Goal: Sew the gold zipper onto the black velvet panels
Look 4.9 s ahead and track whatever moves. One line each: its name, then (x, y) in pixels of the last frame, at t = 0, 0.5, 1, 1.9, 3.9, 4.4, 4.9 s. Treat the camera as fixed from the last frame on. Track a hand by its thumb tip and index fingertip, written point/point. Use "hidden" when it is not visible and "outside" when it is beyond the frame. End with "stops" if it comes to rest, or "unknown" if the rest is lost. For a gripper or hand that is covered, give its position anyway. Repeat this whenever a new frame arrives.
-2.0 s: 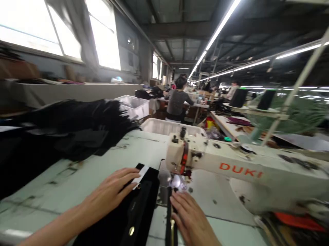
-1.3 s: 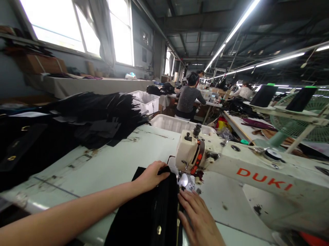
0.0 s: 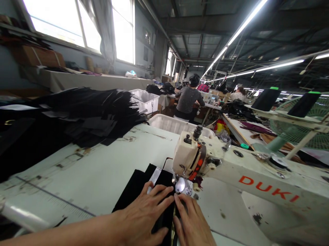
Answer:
black velvet panel with leather trim and white label: (145, 208) (150, 201) (146, 204) (143, 209) (136, 227) (138, 212) (147, 193)
gold zipper on black tape: (174, 226) (175, 217) (175, 219) (175, 218) hidden (174, 217) (175, 200)
left hand: (161, 233)/(177, 198) (163, 220)/(180, 194) (162, 220)/(178, 192) (166, 212)/(179, 188) outside outside (161, 242)/(175, 235)
right hand: (178, 215)/(174, 197) (177, 205)/(177, 190) (177, 206)/(176, 190) (179, 203)/(177, 188) unknown

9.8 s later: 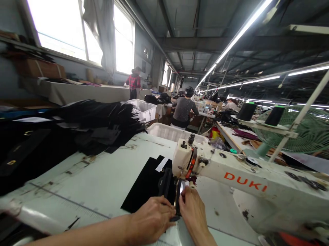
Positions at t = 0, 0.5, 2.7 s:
black velvet panel with leather trim and white label: (150, 188) (151, 188) (156, 177)
left hand: (175, 224)/(179, 222) (175, 226)/(181, 224) (165, 203)/(177, 198)
right hand: (186, 193)/(183, 191) (185, 183)/(183, 184) (185, 206)/(174, 199)

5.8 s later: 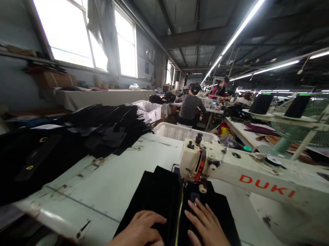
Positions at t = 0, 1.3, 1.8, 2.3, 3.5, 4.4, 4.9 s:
black velvet panel with leather trim and white label: (211, 219) (215, 227) (215, 227) (215, 227) (214, 218) (210, 211) (209, 204)
gold zipper on black tape: (180, 213) (179, 207) (180, 212) (182, 216) (184, 219) (185, 216) (185, 211)
plain black velvet panel: (152, 208) (143, 218) (145, 224) (141, 222) (156, 213) (155, 210) (158, 205)
left hand: (160, 243)/outside (162, 188)/(158, 190) (164, 199)/(157, 199) (171, 194)/(171, 194) (182, 210)/(185, 205) (177, 235)/(187, 206) (179, 220)/(187, 195)
right hand: (190, 227)/(185, 212) (168, 210)/(175, 194) unknown

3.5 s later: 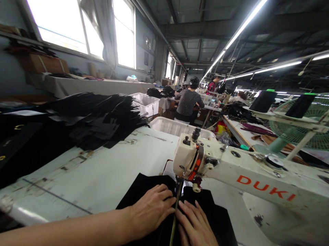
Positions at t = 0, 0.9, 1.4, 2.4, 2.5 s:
black velvet panel with leather trim and white label: (207, 222) (204, 215) (203, 209) (204, 224) (205, 229)
gold zipper on black tape: (175, 219) (176, 215) (176, 210) (176, 220) (176, 221)
plain black velvet panel: (145, 212) (144, 209) (148, 204) (143, 218) (142, 220)
left hand: (173, 209)/(177, 205) (166, 236)/(178, 205) (170, 220)/(180, 194) (175, 214)/(180, 190) (175, 217)/(181, 191)
right hand: (181, 222)/(175, 209) (182, 223)/(177, 207) (185, 210)/(179, 196) (184, 205)/(178, 189) (184, 206)/(179, 190)

